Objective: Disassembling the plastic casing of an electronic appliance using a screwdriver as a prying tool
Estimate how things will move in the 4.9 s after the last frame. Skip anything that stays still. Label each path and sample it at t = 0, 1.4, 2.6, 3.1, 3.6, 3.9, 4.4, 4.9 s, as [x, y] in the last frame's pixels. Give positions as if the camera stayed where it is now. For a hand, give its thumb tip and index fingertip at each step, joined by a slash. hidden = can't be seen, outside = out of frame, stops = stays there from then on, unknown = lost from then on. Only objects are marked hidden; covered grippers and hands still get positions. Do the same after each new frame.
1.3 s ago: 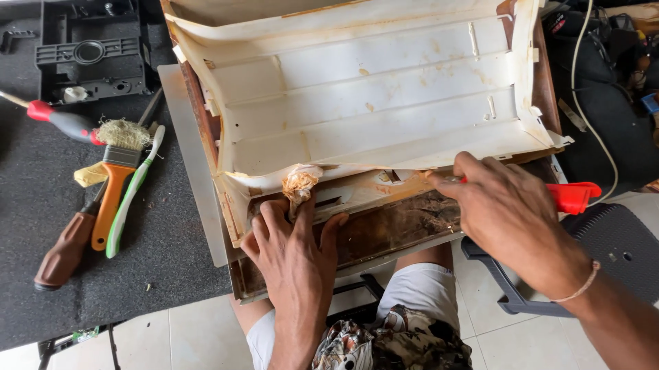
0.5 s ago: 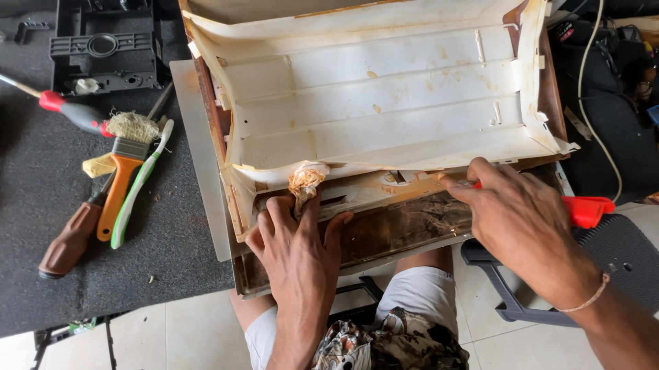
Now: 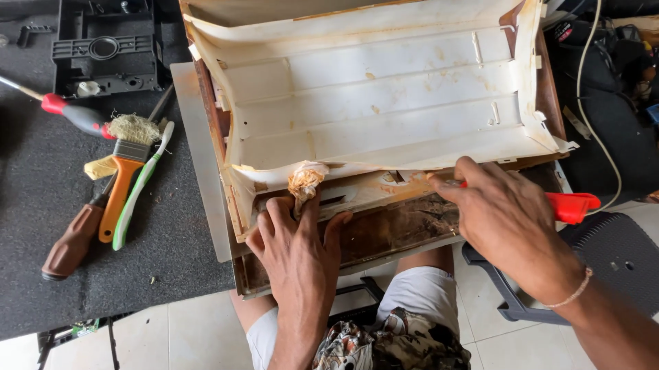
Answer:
red-handled utility knife: [520, 198] [516, 205] [535, 212] [538, 215] [520, 218] [529, 218] [537, 222] [545, 217]
right hand: [470, 202]/[431, 178] [471, 212]/[435, 187] [504, 219]/[469, 183] [509, 223]/[469, 184] [498, 224]/[455, 185] [499, 216]/[466, 187] [507, 226]/[469, 189] [516, 223]/[479, 186]

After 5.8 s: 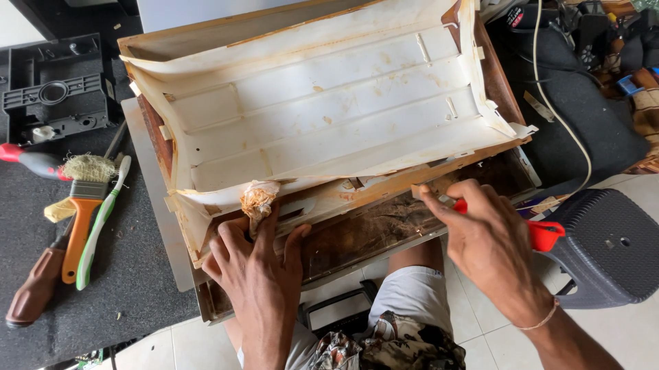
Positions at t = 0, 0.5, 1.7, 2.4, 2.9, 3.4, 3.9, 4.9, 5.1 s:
red-handled utility knife: [488, 217] [492, 217] [472, 215] [450, 220] [438, 226] [446, 221] [436, 223] [438, 221] [427, 224]
right hand: [463, 223]/[421, 189] [466, 225]/[424, 190] [462, 203]/[439, 173] [428, 198]/[424, 179] [415, 206]/[410, 184] [425, 197]/[421, 180] [417, 200]/[412, 180] [418, 200]/[416, 178] [412, 201]/[403, 187]

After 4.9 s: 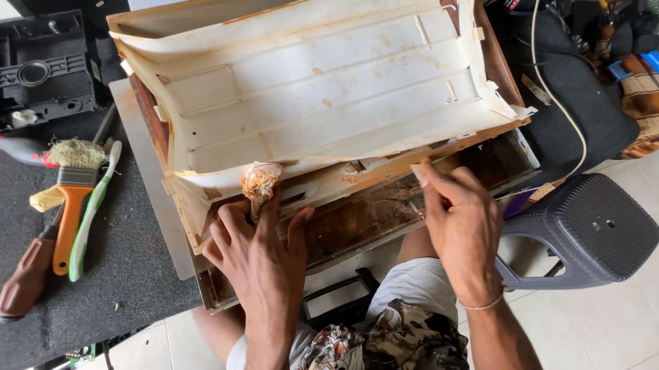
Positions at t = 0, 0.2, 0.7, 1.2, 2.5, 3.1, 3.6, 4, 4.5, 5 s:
red-handled utility knife: [443, 202] [432, 205] [452, 199] [452, 202] [439, 207] [417, 218] [438, 202] [443, 202] [427, 211] [418, 213]
right hand: [422, 181]/[420, 160] [416, 183]/[407, 169] [437, 178]/[432, 161] [433, 178]/[430, 159] [425, 180]/[417, 167] [401, 197]/[396, 173] [421, 181]/[416, 161] [429, 183]/[426, 163] [409, 192]/[406, 166] [407, 193]/[404, 173]

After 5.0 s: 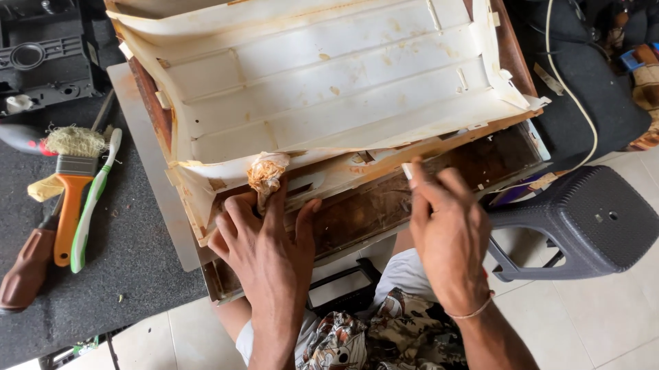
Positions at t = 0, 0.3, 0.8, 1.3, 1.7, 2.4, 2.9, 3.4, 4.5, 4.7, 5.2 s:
red-handled utility knife: [427, 206] [439, 199] [424, 208] [403, 221] [406, 214] [483, 227] [541, 150] [544, 130] [533, 138] stops
crumpled stained tissue: [266, 173] [265, 173] [266, 173] [266, 172] [265, 172] [266, 173] [272, 171] [294, 175] [393, 147] [422, 128] [388, 136]
left hand: [316, 202]/[281, 178] [315, 203]/[279, 180] [315, 203]/[279, 180] [316, 201]/[279, 180] [315, 202]/[279, 178] [317, 204]/[284, 176] [320, 201]/[290, 177] [315, 198]/[285, 166] [392, 146]/[395, 152] [427, 130]/[431, 119] [376, 136]/[385, 141]
right hand: [416, 185]/[414, 164] [434, 182]/[426, 157] [407, 186]/[405, 160] [389, 194]/[384, 173] [401, 195]/[386, 167] [486, 178]/[490, 153] [503, 127]/[521, 99] [512, 111]/[517, 109] [501, 125]/[497, 114] [500, 120]/[498, 115] [498, 119]/[495, 115]

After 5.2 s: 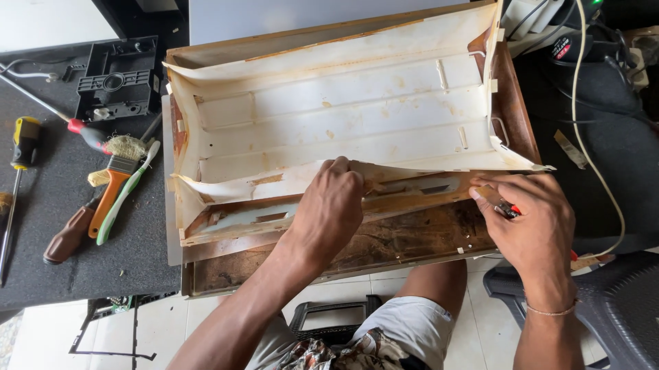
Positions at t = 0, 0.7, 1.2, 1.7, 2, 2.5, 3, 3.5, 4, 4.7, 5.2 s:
crumpled stained tissue: [367, 185] [390, 184] [411, 180] hidden hidden hidden [361, 191] [359, 179] [376, 192] [290, 204] [413, 205]
left hand: [353, 184]/[364, 189] [358, 186]/[367, 207] [404, 176]/[398, 197] [414, 180]/[412, 186] [383, 186]/[376, 202] [371, 190]/[368, 209] [341, 201]/[360, 199] [336, 190]/[348, 190] [359, 200]/[382, 187] [276, 230]/[286, 233] [404, 242]/[408, 215]
right hand: [477, 188]/[474, 183] [477, 187]/[480, 187] [477, 189]/[481, 187] [479, 191]/[480, 185] [477, 196]/[481, 193] [478, 198]/[479, 195] [474, 198]/[476, 193] [474, 199]/[477, 201] [474, 199]/[488, 211] [475, 197]/[478, 195] [473, 195]/[499, 225]

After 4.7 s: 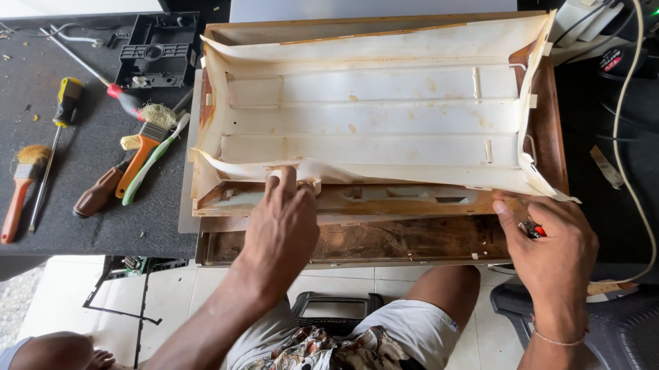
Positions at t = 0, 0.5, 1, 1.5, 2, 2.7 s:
red-handled utility knife: [533, 229] [533, 228] [533, 229] [535, 227] [539, 225] [547, 224]
crumpled stained tissue: [311, 186] [435, 200] [309, 207] [388, 197] [478, 201] [501, 210]
left hand: [294, 209]/[304, 214] [421, 237]/[429, 211] [310, 234]/[310, 211] [372, 232]/[389, 197] [463, 255]/[475, 219] [481, 241]/[498, 212]
right hand: [501, 202]/[504, 199] [499, 199]/[522, 233] [497, 199]/[516, 227] [499, 201]/[520, 227] [502, 198]/[529, 235] [515, 199]/[525, 230]

